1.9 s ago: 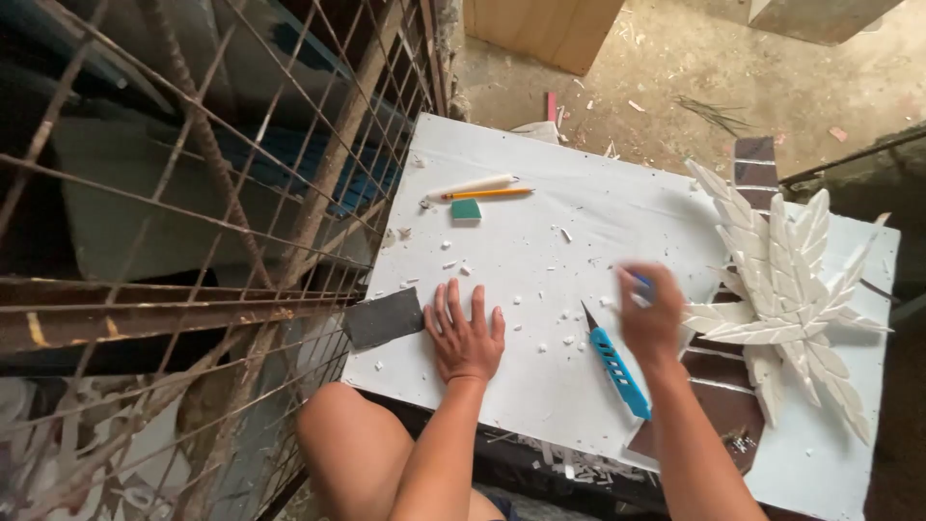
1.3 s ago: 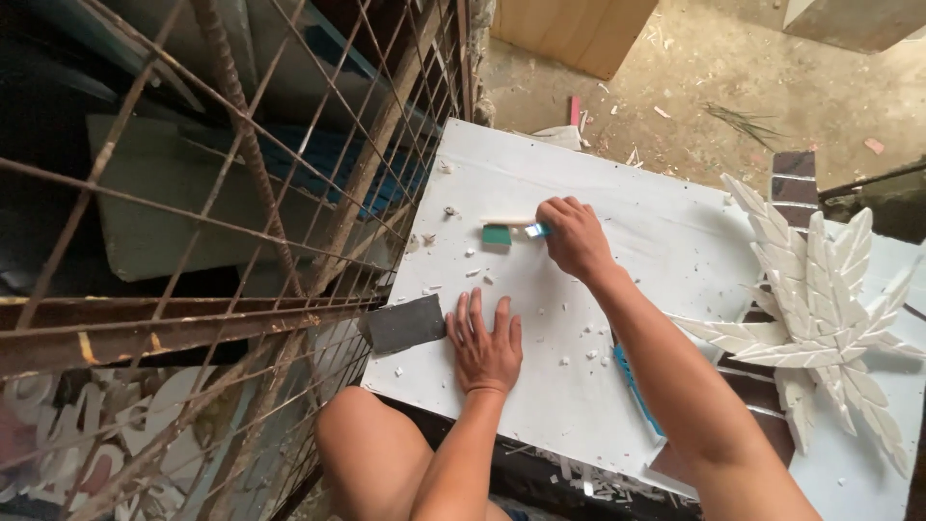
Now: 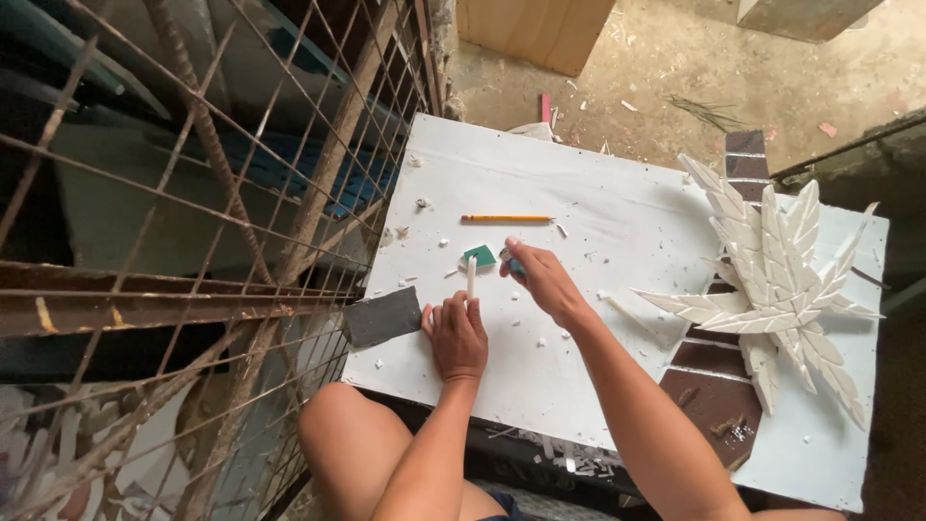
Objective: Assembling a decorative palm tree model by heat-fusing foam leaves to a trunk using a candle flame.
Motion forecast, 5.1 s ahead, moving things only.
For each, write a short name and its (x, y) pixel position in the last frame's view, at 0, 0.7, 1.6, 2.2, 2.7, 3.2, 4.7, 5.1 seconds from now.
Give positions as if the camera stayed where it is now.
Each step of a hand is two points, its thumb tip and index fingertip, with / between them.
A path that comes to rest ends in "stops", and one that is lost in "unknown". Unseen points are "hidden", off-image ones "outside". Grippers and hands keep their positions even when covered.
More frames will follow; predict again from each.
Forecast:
white candle: (472, 281) (477, 280) (478, 280) (476, 278) (470, 267) (483, 204) stops
left hand: (477, 302)/(468, 297) (483, 302)/(472, 298) (482, 304)/(471, 299) (482, 304)/(471, 300) (474, 287)/(468, 288) (495, 216)/(493, 219) stops

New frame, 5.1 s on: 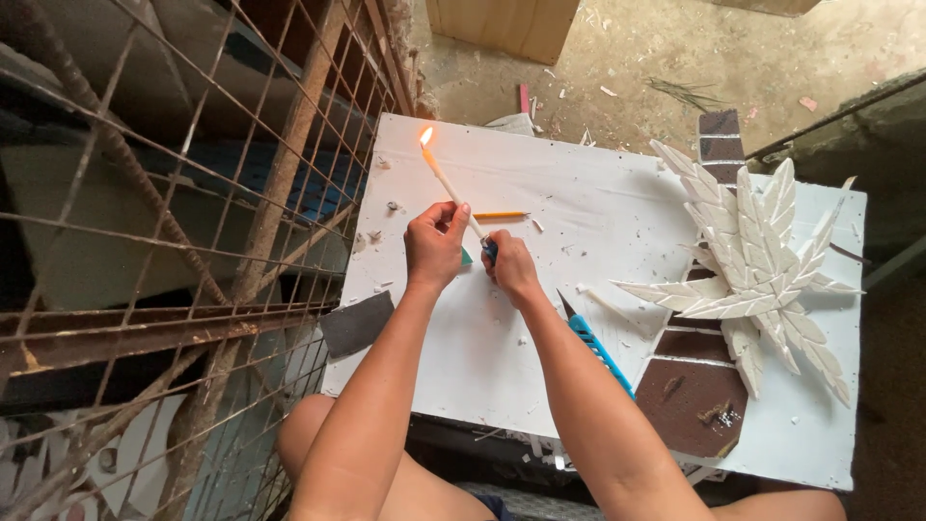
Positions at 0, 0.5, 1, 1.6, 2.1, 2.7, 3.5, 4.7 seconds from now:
white candle: (456, 198) (454, 197) (411, 158) (380, 153) stops
left hand: (463, 208)/(466, 212) (462, 207)/(464, 211) (426, 178)/(424, 182) (385, 161)/(383, 171) (389, 165)/(384, 179) (391, 166)/(385, 182) (396, 165)/(382, 173) (473, 308)/(442, 276)
right hand: (490, 232)/(484, 262) (491, 229)/(484, 260) (503, 236)/(487, 264) (499, 241)/(486, 263) (498, 249)/(487, 264) (496, 251)/(485, 264) (495, 250)/(485, 264) (488, 253)/(480, 257)

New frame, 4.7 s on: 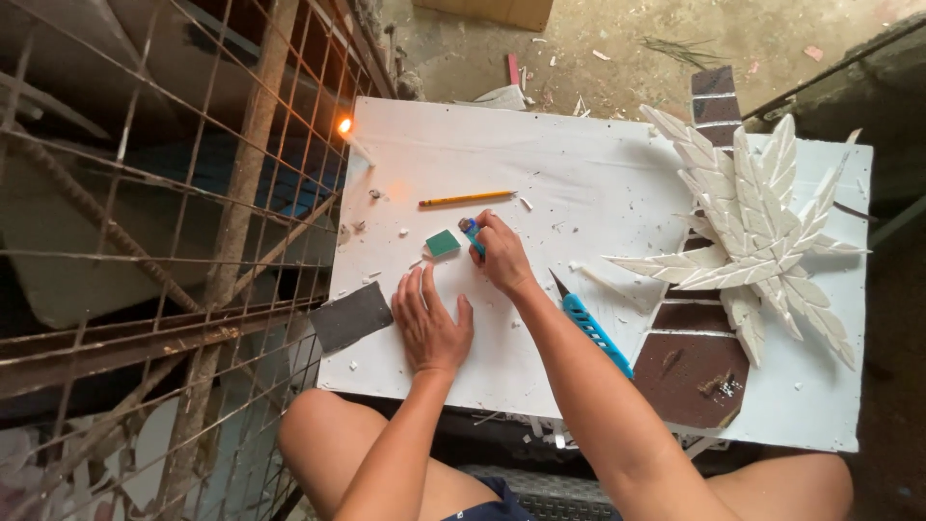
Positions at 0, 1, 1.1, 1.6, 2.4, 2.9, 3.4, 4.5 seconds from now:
blue lighter: (473, 236) (444, 300) (440, 300) (427, 305) stops
blue craft knife: (593, 327) (593, 327) (593, 327) (593, 327) (526, 290) (457, 295) (466, 307) (466, 307)
white foam palm leaf crown: (755, 242) (755, 242) (755, 242) (755, 242) (755, 242) (738, 258) (732, 271) (726, 270)
brown striped foam trunk: (692, 311) (692, 311) (692, 311) (697, 304) (691, 301) (683, 315) (679, 328) (689, 322)
left hand: (462, 297)/(429, 267) (448, 297)/(436, 278) (440, 295)/(438, 282) (517, 321)/(520, 303) (575, 317)/(584, 319) (517, 309)/(521, 305) (603, 352)/(604, 346) (655, 332)/(642, 321)
right hand: (474, 241)/(466, 245) (738, 294)/(780, 267) (776, 314)/(820, 296) (649, 353)/(752, 320) (646, 361)/(720, 325) (640, 380)/(707, 342) (707, 381)/(741, 366) (793, 395)/(815, 373)

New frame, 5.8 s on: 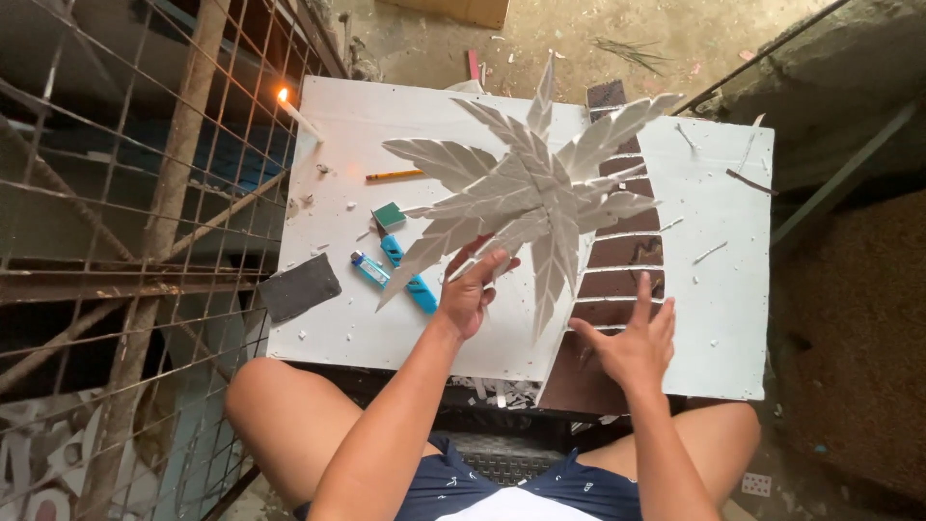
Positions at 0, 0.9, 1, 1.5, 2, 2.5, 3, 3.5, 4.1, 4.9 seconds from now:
white foam palm leaf crown: (538, 188) (495, 151) (488, 142) (504, 136) (549, 155) (575, 157) (537, 177) (535, 178) (492, 108) (501, 42)
brown striped foam trunk: (625, 253) (679, 250) (674, 254) (654, 261) (654, 261) (654, 261) (654, 261) (654, 261) (646, 256) (588, 248)
left hand: (507, 253)/(496, 237) (478, 231)/(467, 208) (474, 225)/(463, 205) (487, 222)/(479, 206) (540, 321)/(539, 303) (425, 269)/(423, 297) (466, 283)/(456, 246) (466, 274)/(455, 246) (446, 229)/(436, 207) (456, 171)/(440, 133)
right hand: (568, 318)/(647, 272) (725, 272)/(742, 275) (719, 269)/(735, 274) (637, 238)/(646, 220) (582, 246)/(577, 237) (605, 262)/(597, 246) (580, 277)/(573, 263) (584, 278)/(575, 260) (616, 298)/(654, 228) (549, 301)/(610, 241)

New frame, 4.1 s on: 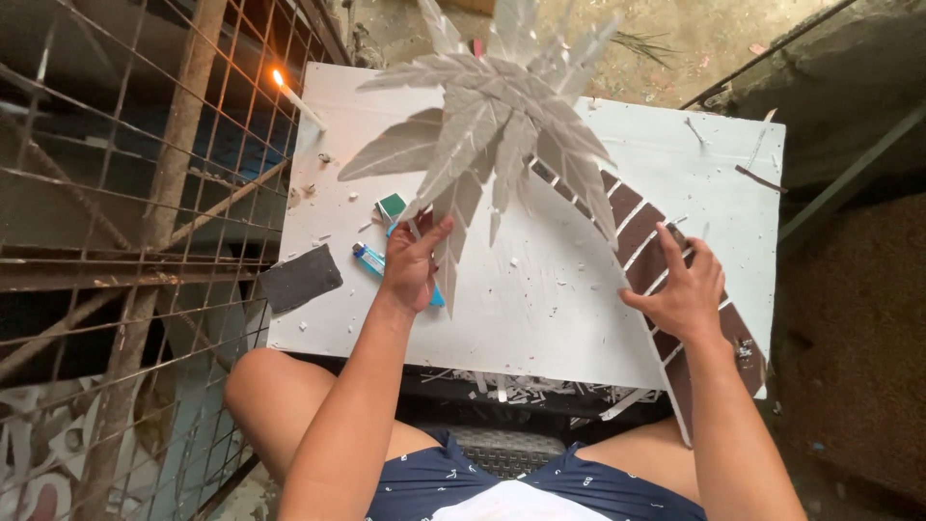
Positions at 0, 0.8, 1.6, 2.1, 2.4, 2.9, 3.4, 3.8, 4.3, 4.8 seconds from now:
white foam palm leaf crown: (499, 98) (510, 30) (490, 92) (495, 96) (496, 94) (503, 97) (500, 107) (501, 105) stops
brown striped foam trunk: (654, 253) (595, 244) (583, 260) (588, 257) (591, 252) (597, 268) stops
left hand: (449, 222)/(440, 199) (461, 163)/(445, 124) (465, 182)/(453, 165) (465, 193)/(454, 168) (469, 194)/(455, 171) (475, 194)/(463, 173) (476, 192)/(461, 171) (465, 196)/(433, 183) (495, 116)/(453, 92) (507, 130)/(466, 104)
right hand: (620, 295)/(661, 225) (552, 297)/(617, 237) (549, 293)/(593, 247) (552, 285)/(599, 242) (562, 281)/(605, 238) (657, 217)/(677, 200) (660, 213)/(680, 195) stops

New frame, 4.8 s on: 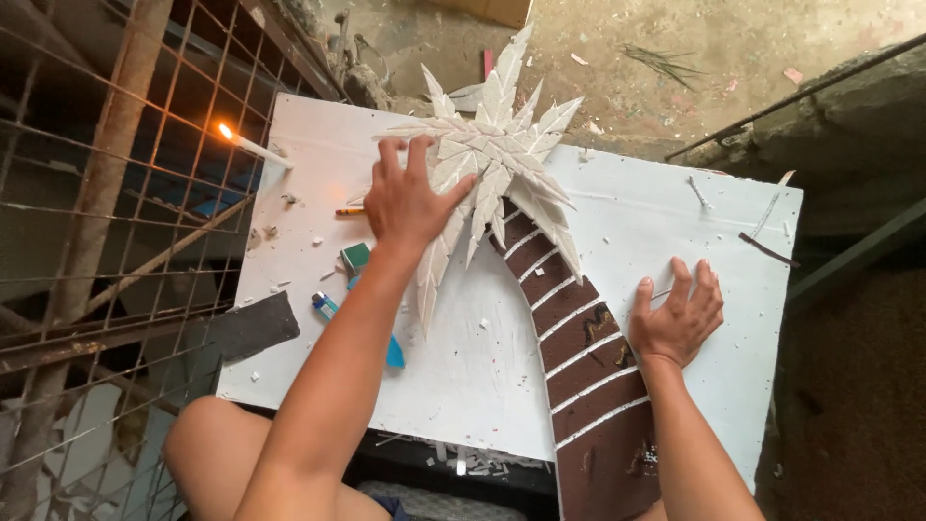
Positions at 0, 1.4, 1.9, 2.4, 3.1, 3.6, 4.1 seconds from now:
white candle: (262, 152) (262, 152) (262, 152) (262, 152) (292, 110) (248, 148) (234, 174)
right hand: (647, 282)/(674, 264) (648, 284)/(674, 262) (631, 306)/(658, 289) (623, 305)/(654, 291) (634, 301)/(659, 289) (666, 317)/(664, 303) (806, 343)/(826, 361)

